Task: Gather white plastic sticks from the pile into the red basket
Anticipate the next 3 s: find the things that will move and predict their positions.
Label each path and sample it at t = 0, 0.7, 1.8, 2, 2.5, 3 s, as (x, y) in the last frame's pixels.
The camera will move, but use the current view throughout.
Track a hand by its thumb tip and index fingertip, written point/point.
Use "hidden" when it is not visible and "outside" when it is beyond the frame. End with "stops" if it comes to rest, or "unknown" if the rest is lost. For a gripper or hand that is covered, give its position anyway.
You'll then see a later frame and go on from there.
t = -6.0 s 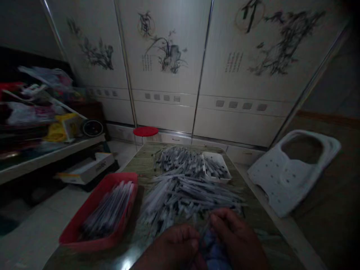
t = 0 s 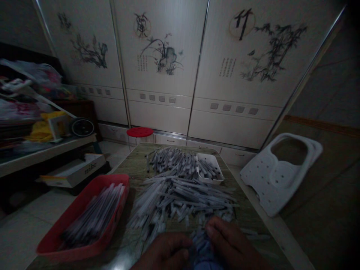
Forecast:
translucent white plastic pen barrel: (197, 235) (198, 237) (209, 242) (208, 241) (162, 224) hidden
left hand: (191, 255)/(196, 261) (192, 255)/(196, 258) (200, 255)/(202, 253) (197, 250)/(200, 252) (161, 217)/(164, 211) (152, 243)/(154, 249)
right hand: (208, 229)/(211, 244) (207, 233)/(211, 248) (221, 230)/(230, 252) (219, 228)/(225, 249) (232, 217)/(228, 227) (230, 214)/(226, 223)

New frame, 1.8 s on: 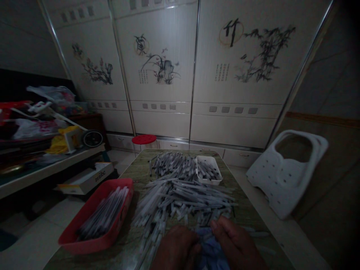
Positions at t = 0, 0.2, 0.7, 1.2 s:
translucent white plastic pen barrel: (202, 235) (202, 235) (160, 220) hidden
left hand: (195, 248)/(197, 247) (193, 243)/(196, 246) (159, 213)/(162, 209) (152, 238)/(154, 243)
right hand: (211, 223)/(221, 243) (210, 222)/(217, 241) (224, 213)/(221, 222) (222, 210)/(220, 219)

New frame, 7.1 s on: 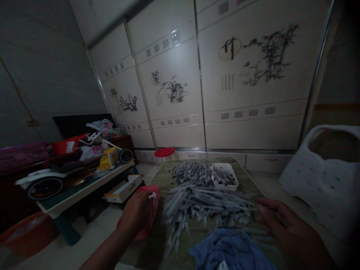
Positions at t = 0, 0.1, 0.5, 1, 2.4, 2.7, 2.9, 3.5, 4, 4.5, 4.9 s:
translucent white plastic pen barrel: hidden hidden hidden hidden (194, 201) (180, 196) (178, 196) (177, 196) (175, 195) stops
left hand: (151, 198)/(153, 196) (161, 200)/(163, 198) (180, 204)/(186, 197) (185, 201)/(187, 204) (193, 207)/(195, 210) (180, 202)/(181, 205) (178, 203)/(180, 206) (176, 203)/(178, 206) stops
right hand: (262, 207)/(258, 205) (263, 207)/(259, 206) (266, 208)/(259, 208) (271, 205)/(265, 207) (227, 208)/(225, 209) (225, 207)/(224, 209) (224, 200)/(222, 200) (216, 204)/(214, 203) (212, 198)/(211, 199) (206, 199)/(204, 201) (196, 204)/(198, 206)

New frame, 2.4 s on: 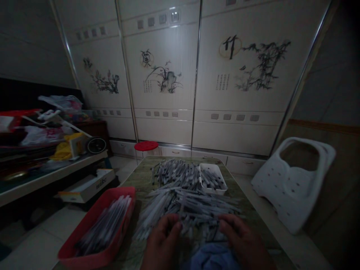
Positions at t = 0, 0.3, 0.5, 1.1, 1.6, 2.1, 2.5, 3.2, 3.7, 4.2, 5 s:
translucent white plastic pen barrel: (181, 213) (163, 205) (161, 204) (159, 204) (156, 204) (155, 204) (154, 203) (158, 205) (165, 213) (183, 236) (190, 240)
thin pen refill with dark ink: hidden hidden hidden hidden hidden hidden hidden (193, 187) (209, 209) (221, 208) (216, 212)
left hand: (181, 222)/(182, 225) (164, 215)/(164, 217) (160, 215)/(162, 218) (157, 215)/(159, 217) (155, 214)/(157, 216) (153, 213)/(157, 215) (153, 214)/(156, 215) (156, 216)/(159, 218) (164, 220)/(168, 223) (182, 244)/(181, 248) (184, 251)/(183, 256)
right hand: (221, 222)/(216, 220) (217, 219)/(214, 220) (214, 209)/(211, 208) (204, 212)/(201, 211) (200, 205)/(198, 206) (193, 207)/(191, 209) (182, 213)/(183, 215) (195, 196)/(195, 189) (208, 209)/(208, 209) (217, 206)/(223, 208) (213, 207)/(218, 212)

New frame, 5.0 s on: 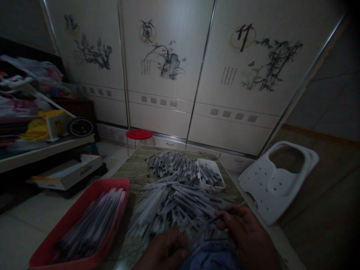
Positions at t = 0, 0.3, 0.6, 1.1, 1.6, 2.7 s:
translucent white plastic pen barrel: (193, 241) (194, 241) (192, 241) (171, 219) (169, 219) (159, 209)
thin pen refill with dark ink: (225, 214) (210, 223) hidden hidden hidden hidden
left hand: (187, 254)/(186, 258) (187, 254)/(186, 258) (186, 253)/(185, 256) (171, 225)/(171, 229) (167, 224)/(167, 229) (158, 217)/(159, 219)
right hand: (223, 209)/(225, 213) (216, 215)/(214, 217) (220, 213)/(215, 208) (198, 233)/(194, 238) (195, 234)/(191, 238) (183, 226)/(176, 229)

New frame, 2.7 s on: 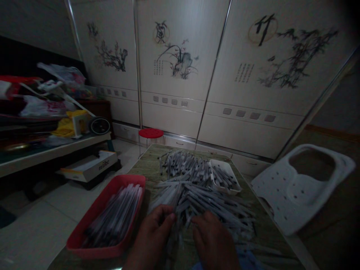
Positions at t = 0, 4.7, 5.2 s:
translucent white plastic pen barrel: (175, 207) (214, 242) (214, 241)
left hand: (175, 215)/(176, 217) (209, 260)/(208, 265) unknown
right hand: (198, 226)/(191, 228) (226, 234)/(221, 231) (224, 233)/(218, 227)

